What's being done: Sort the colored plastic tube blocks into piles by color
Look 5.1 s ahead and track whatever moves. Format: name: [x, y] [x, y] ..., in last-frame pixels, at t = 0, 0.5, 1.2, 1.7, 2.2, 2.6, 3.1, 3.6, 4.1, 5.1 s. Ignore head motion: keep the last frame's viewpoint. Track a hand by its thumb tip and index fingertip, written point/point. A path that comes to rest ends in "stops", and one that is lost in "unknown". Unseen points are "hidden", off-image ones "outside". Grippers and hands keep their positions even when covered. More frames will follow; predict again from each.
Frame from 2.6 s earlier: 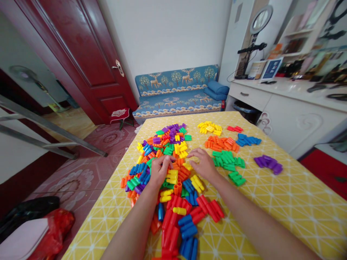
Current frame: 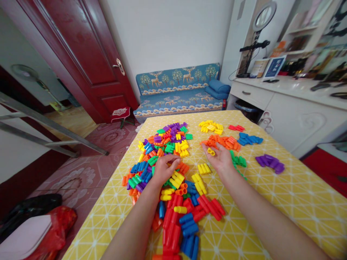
yellow two-tube block: [211, 152] [210, 153] [200, 155] hidden hidden hidden hidden hidden hidden hidden
yellow four-tube block: [204, 168] [204, 168] [204, 168] [198, 167] [191, 162] [193, 163] [193, 162] [190, 169] hidden hidden
right hand: [216, 144]/[215, 142] [215, 145]/[214, 144] [194, 158]/[197, 157] [196, 171]/[194, 164] [187, 163]/[186, 157] [187, 163]/[186, 160] [187, 163]/[186, 159] [189, 160]/[187, 160] [187, 162]/[183, 151] [184, 162]/[180, 155]

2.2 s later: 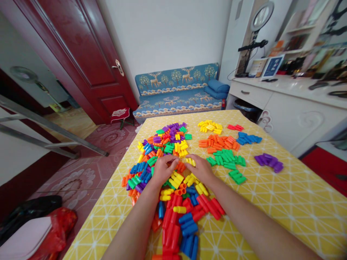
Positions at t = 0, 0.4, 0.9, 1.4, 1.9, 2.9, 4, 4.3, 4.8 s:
left hand: [179, 160]/[180, 161] [178, 160]/[180, 161] [178, 160]/[180, 161] [179, 160]/[180, 161] [179, 160]/[180, 161] [179, 160]/[180, 161] [178, 159]/[180, 161] [177, 158]/[178, 152] [178, 160]/[180, 155]
right hand: [187, 163]/[185, 157] [186, 163]/[185, 160] [186, 163]/[186, 159] [188, 160]/[186, 160] [186, 162]/[183, 151] [183, 162]/[180, 155] [185, 156]/[185, 159] [184, 160]/[182, 161] [182, 164]/[180, 163]

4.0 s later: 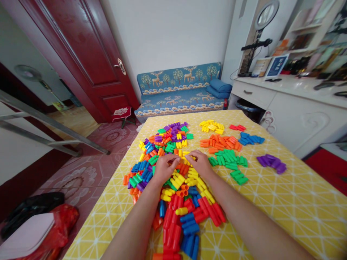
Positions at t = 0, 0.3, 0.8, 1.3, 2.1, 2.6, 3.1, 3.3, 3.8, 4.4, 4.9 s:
handful of yellow tube blocks: [185, 157] [184, 159] [182, 160] [182, 160] [185, 157] [186, 156] [184, 157] [184, 156] [185, 156] [197, 151] [215, 126]
left hand: [180, 159]/[181, 161] [179, 158]/[179, 151] [180, 160]/[181, 154] [179, 159]/[181, 155] [179, 159]/[180, 156] stops
right hand: [186, 156]/[186, 158] [185, 160]/[183, 160] [183, 163]/[181, 162] [184, 162]/[181, 161] [192, 152]/[189, 155] [193, 149]/[192, 153] [190, 153]/[186, 152] [187, 155]/[187, 149] [182, 162]/[182, 149] [192, 151]/[195, 147] [212, 123]/[218, 122]

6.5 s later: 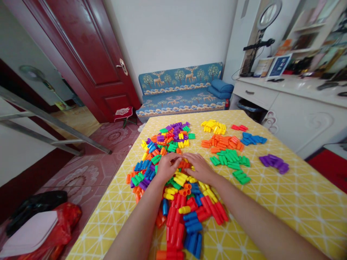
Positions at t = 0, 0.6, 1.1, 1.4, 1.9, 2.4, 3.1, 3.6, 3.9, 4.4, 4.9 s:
yellow three-tube block: hidden [195, 171] [201, 175] [197, 177] [188, 166] [189, 163] stops
right hand: [186, 169]/[181, 157] [186, 173]/[183, 163] [207, 188]/[194, 167] [203, 185]/[186, 168] [188, 171]/[184, 160] [186, 166]/[184, 161] stops

